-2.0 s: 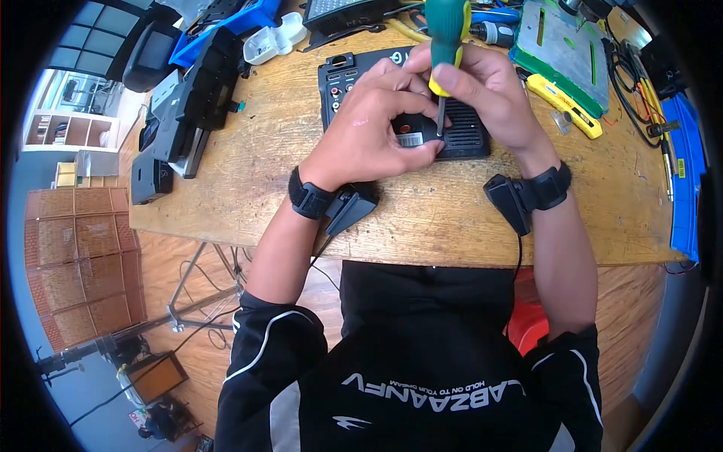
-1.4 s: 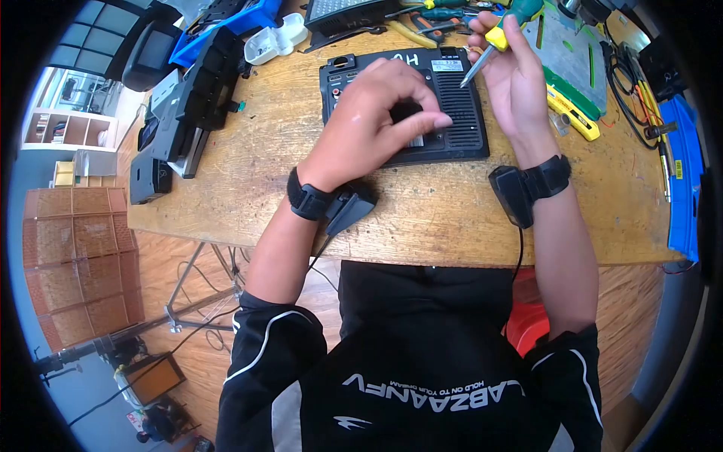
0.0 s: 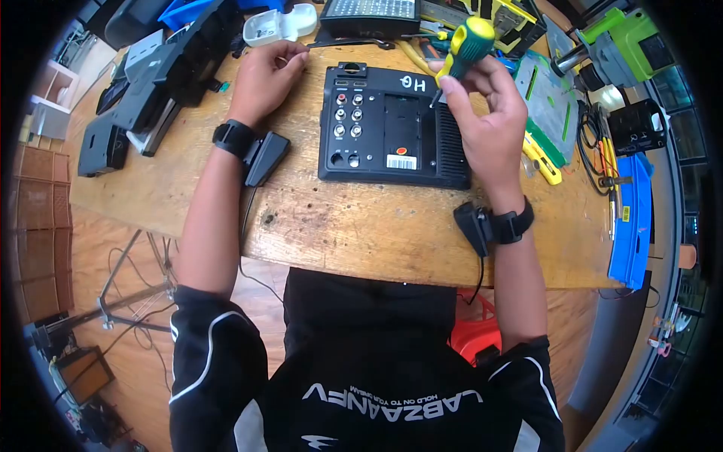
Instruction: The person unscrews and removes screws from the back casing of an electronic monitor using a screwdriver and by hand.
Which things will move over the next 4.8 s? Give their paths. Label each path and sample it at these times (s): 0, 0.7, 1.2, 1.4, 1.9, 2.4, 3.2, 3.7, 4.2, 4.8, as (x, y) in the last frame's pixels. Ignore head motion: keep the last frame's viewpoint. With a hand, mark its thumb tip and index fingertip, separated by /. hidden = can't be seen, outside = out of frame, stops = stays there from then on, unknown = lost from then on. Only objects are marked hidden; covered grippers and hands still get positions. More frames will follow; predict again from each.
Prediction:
green and yellow screwdriver: (461, 59) (470, 52) (467, 52) (464, 55) (459, 55) (457, 57) (464, 61) (454, 59) (457, 60) (494, 60)
left hand: (307, 57)/(302, 52) (445, 91)/(448, 71) (444, 90)/(440, 82) (443, 90)/(438, 81) (445, 88)/(443, 75) (438, 91)/(433, 78) (436, 94)/(435, 80) (438, 96)/(431, 83) (440, 92)/(436, 86) (436, 106)/(435, 95)
right hand: (440, 79)/(454, 55) (458, 68)/(447, 49) (448, 76)/(441, 56) (450, 76)/(444, 55) (455, 73)/(450, 55) (449, 76)/(450, 55) (441, 78)/(449, 60) (452, 70)/(454, 52) (443, 75)/(457, 55) (482, 64)/(472, 51)

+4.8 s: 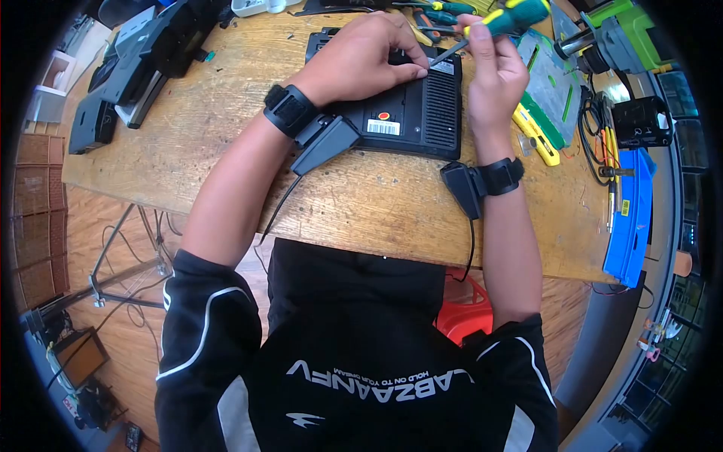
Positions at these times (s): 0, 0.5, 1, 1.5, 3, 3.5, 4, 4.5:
green and yellow screwdriver: (488, 27) (501, 32) (457, 26) (405, 57) (400, 79) (396, 72) (377, 67) (382, 71)
small black screw: (428, 70) (420, 34) hidden hidden hidden hidden hidden hidden
left hand: (424, 71)/(423, 61) (414, 38)/(405, 28) (285, 24)/(282, 22) (288, 21)/(285, 18) (350, 66)/(359, 56) (347, 81)/(360, 70) (347, 117)/(337, 109) (349, 119)/(349, 101)
right hand: (474, 29)/(465, 17) (496, 27)/(476, 21) (426, 34)/(432, 18) (367, 80)/(377, 52) (355, 105)/(370, 73) (356, 105)/(372, 60) (356, 111)/(354, 73) (345, 114)/(353, 76)

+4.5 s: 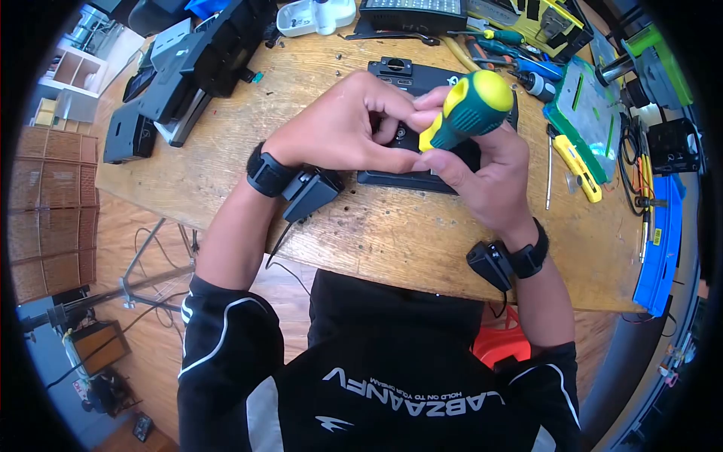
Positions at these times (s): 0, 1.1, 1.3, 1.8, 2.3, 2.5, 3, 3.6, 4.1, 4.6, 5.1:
green and yellow screwdriver: (454, 121) (440, 101) (449, 117) (429, 110) (429, 106) (431, 104) (430, 103) (456, 100) (517, 78) (511, 76) (510, 77)
small black screw: (413, 161) (413, 161) (413, 161) (413, 161) (413, 161) (413, 161) (413, 161) (413, 161) (416, 163) (419, 165) (379, 71)
left hand: (416, 165)/(415, 145) (419, 165)/(417, 145) (421, 160)/(425, 138) (418, 157)/(415, 141) (422, 160)/(411, 141) (419, 166)/(410, 146) (414, 160)/(404, 141) (412, 171)/(420, 145) (408, 164)/(407, 153) (404, 167)/(407, 155) (370, 76)/(366, 72)
right hand: (417, 164)/(424, 122) (422, 158)/(426, 114) (423, 154)/(425, 115) (424, 159)/(426, 113) (422, 159)/(425, 112) (421, 159)/(427, 114) (418, 166)/(428, 113) (435, 148)/(438, 112) (492, 100)/(487, 83) stops

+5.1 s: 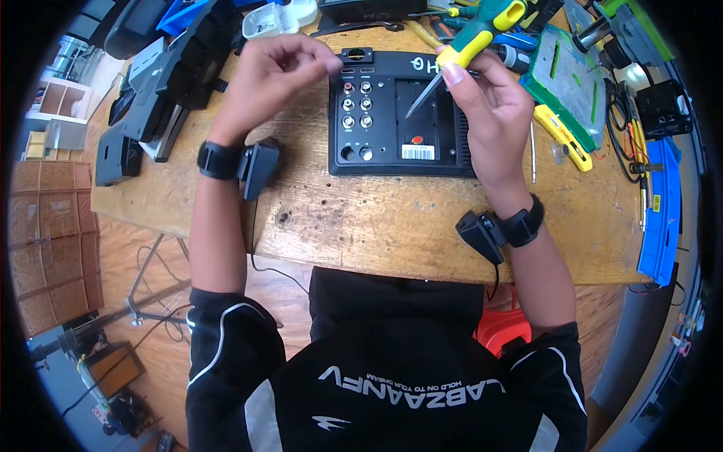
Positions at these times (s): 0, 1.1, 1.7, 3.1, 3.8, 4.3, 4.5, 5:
green and yellow screwdriver: (465, 47) (433, 60) (382, 15) (383, 19) (386, 22) (389, 23) (384, 25) (375, 25)
left hand: (330, 69)/(327, 66) (368, 81)/(379, 60) (381, 76)/(377, 62) (387, 66)/(381, 54) (388, 71)/(381, 57) (389, 73)/(381, 59) (390, 74)/(378, 59) (387, 73)/(371, 61)
right hand: (445, 69)/(441, 56) (407, 87)/(409, 71) (379, 40)/(382, 21) (378, 41)/(387, 23) (379, 46)/(384, 24) (367, 49)/(379, 12) (373, 47)/(387, 14) (375, 46)/(385, 16)

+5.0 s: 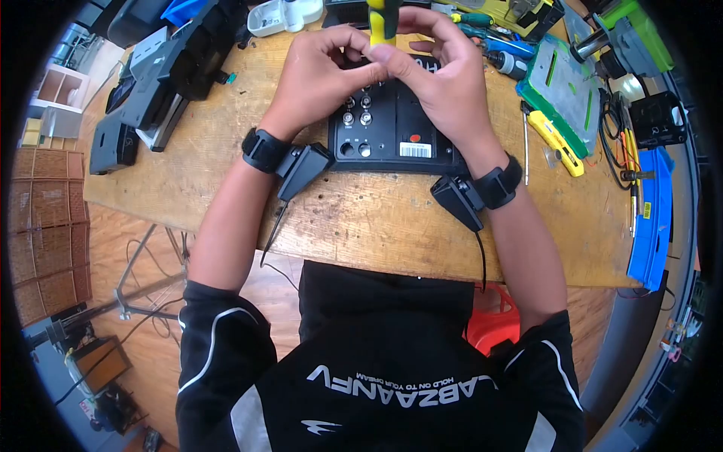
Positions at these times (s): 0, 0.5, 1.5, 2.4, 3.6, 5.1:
green and yellow screwdriver: (383, 25) (381, 19) (483, 7) (502, 47) stops
left hand: (390, 73)/(375, 60) (384, 68)/(374, 57) (379, 87)/(383, 77) (381, 88)/(379, 78) (377, 72)/(370, 63) (381, 88)/(375, 73)
right hand: (382, 45)/(393, 17) (373, 55)/(385, 25) (474, 8)/outside (485, 51)/(468, 41) (482, 52)/(469, 44) (478, 53)/(466, 46)

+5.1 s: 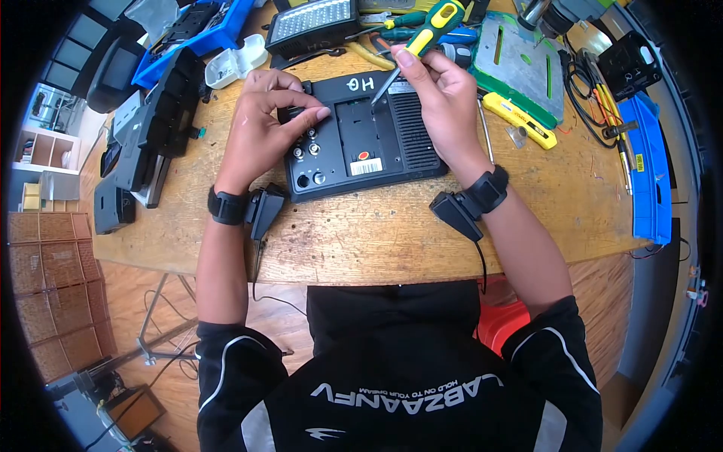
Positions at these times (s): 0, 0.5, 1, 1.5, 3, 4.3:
left hand: (322, 116)/(314, 103) (321, 117)/(311, 105) (320, 119)/(319, 105) (321, 114)/(316, 104) (244, 86)/(238, 87) (255, 95)/(256, 91)

